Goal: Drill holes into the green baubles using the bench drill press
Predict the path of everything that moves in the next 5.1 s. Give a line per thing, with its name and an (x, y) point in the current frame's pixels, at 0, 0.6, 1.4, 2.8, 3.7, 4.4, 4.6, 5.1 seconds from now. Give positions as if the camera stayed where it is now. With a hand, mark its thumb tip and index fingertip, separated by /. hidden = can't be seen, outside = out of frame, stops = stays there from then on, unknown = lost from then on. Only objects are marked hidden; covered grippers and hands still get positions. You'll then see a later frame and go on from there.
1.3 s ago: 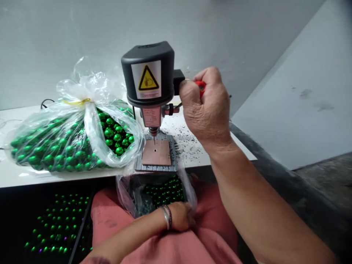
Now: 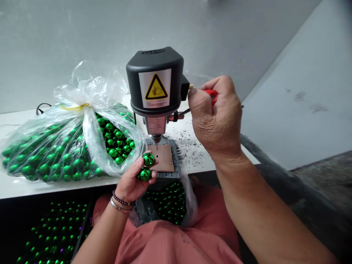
drill press feed lever with red knob: (210, 96) (210, 81) (211, 102) (210, 91) (212, 93) (212, 97) (212, 97) (205, 136)
shiny green bauble: (149, 159) (154, 152) (157, 153) (156, 156) hidden hidden hidden hidden
shiny green bauble: (145, 175) hidden hidden hidden (152, 160) (157, 154) stops
left hand: (145, 158)/(150, 152) (158, 155)/(156, 150) (161, 157)/(155, 148) (158, 161)/(156, 153) (152, 161)/(151, 153) (159, 157)/(156, 148) stops
right hand: (192, 87)/(200, 99) (193, 72)/(205, 86) (198, 92)/(206, 103) (196, 85)/(200, 97) (198, 84)/(204, 97) (194, 89)/(205, 99) (194, 90)/(204, 100) (192, 127)/(198, 133)

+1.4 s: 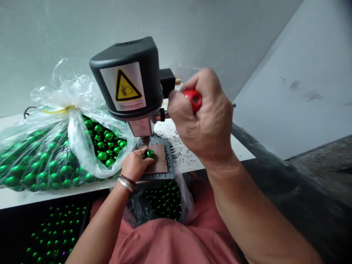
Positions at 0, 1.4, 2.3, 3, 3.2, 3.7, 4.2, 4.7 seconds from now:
drill press feed lever with red knob: (191, 100) (190, 88) (191, 91) (192, 95) (192, 95) (188, 139) (191, 120) (192, 82)
shiny green bauble: hidden hidden (142, 163) (149, 155) (150, 154) (150, 155) (150, 154) (145, 225)
left hand: (153, 158)/(147, 149) (150, 163)/(148, 154) (142, 164)/(142, 155) (151, 158)/(148, 149) (153, 158)/(150, 148) (153, 158)/(150, 148) (152, 158)/(150, 149) (135, 167)/(138, 157)
right hand: (176, 90)/(187, 102) (174, 82)/(180, 96) (175, 81)/(184, 96) (172, 87)/(185, 98) (171, 88)/(184, 99) (175, 129)/(181, 136) (175, 116)/(180, 122) (171, 78)/(181, 91)

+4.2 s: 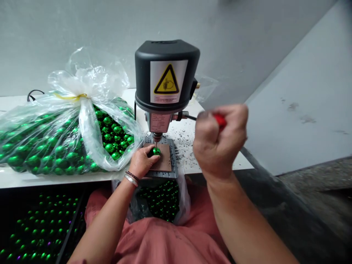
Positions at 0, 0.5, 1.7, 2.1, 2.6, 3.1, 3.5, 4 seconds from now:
drill press feed lever with red knob: (218, 120) (224, 86) (223, 90) (224, 92) (224, 71) (224, 70) (218, 122) (207, 143)
shiny green bauble: (156, 152) (151, 217) hidden hidden hidden hidden hidden hidden
shiny green bauble: hidden hidden (149, 156) (149, 152) (155, 151) stops
left hand: (158, 156)/(156, 146) (145, 161)/(147, 152) (149, 157)/(150, 152) (153, 156)/(149, 150) (157, 156)/(153, 148) (159, 156)/(155, 146) (159, 156)/(155, 147) (159, 156)/(156, 149)
right hand: (202, 115)/(206, 121) (203, 79)/(210, 92) (205, 81)/(213, 93) (207, 81)/(215, 95) (204, 63)/(219, 79) (207, 63)/(218, 80) (204, 113)/(211, 121) (195, 135)/(199, 138)

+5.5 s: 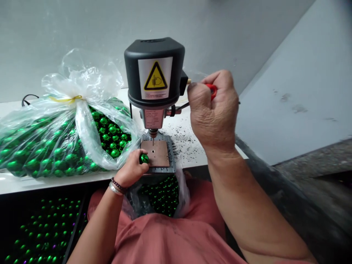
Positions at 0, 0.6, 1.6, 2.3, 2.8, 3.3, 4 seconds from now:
drill press feed lever with red knob: (211, 90) (212, 90) (205, 62) (207, 63) (202, 128) (199, 138) (210, 84)
shiny green bauble: (144, 158) (148, 152) (149, 148) (154, 148) (154, 149) (154, 149) (153, 153)
left hand: (148, 163)/(148, 153) (151, 153)/(148, 144) (153, 150)/(150, 144) (158, 152)/(155, 144) (157, 152)/(154, 143) (157, 152)/(154, 143) (154, 159)/(153, 148)
right hand: (196, 82)/(202, 94) (195, 81)/(204, 94) (190, 52)/(203, 68) (190, 55)/(203, 69) (191, 122)/(194, 126) (188, 130)/(192, 130) (195, 74)/(200, 86)

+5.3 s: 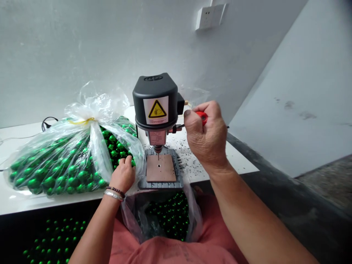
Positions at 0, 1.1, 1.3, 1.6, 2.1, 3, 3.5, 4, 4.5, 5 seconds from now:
drill press feed lever with red knob: (201, 117) (197, 95) (194, 92) (195, 92) (196, 92) (198, 99) (201, 145) (199, 152) (200, 106) (201, 105)
left hand: (133, 166)/(131, 157) (156, 168)/(153, 160) (158, 168)/(155, 158) (160, 167)/(159, 157) (162, 166)/(160, 158) (162, 167)/(159, 159) (163, 168)/(160, 160) (162, 168)/(159, 159) (159, 170)/(158, 161) (142, 156)/(150, 166)
right hand: (188, 111)/(193, 116) (183, 89)/(191, 99) (180, 87)/(190, 95) (180, 88)/(191, 95) (183, 86)/(192, 96) (187, 93)/(194, 101) (190, 138)/(193, 140) (189, 148)/(192, 147) (187, 100)/(192, 110) (187, 98)/(192, 108)

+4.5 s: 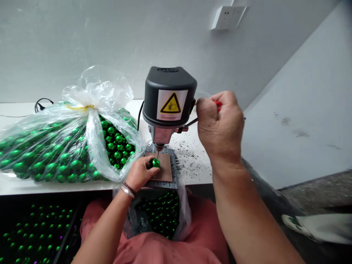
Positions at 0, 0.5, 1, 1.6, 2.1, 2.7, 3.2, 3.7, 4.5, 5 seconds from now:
drill press feed lever with red knob: (217, 106) (219, 104) (219, 106) (219, 109) (210, 148) (206, 156) (210, 150) (218, 108) (216, 114) (217, 118)
shiny green bauble: hidden (144, 172) (151, 162) (158, 161) (158, 161) (158, 161) (158, 161) (150, 218) hidden hidden
left hand: (157, 168)/(157, 159) (141, 151)/(148, 163) (152, 165)/(151, 157) (160, 165)/(158, 155) (160, 165)/(158, 155) (160, 165)/(157, 155) (160, 166)/(158, 155) (144, 165)/(144, 157) (124, 138)/(120, 132) (143, 155)/(147, 154)
right hand: (204, 97)/(206, 108) (205, 95)/(206, 107) (206, 97)/(206, 108) (204, 102)/(209, 111) (197, 139)/(203, 142) (194, 148)/(199, 148) (197, 141)/(200, 142) (201, 99)/(205, 109) (203, 104)/(206, 111) (204, 110)/(206, 116)

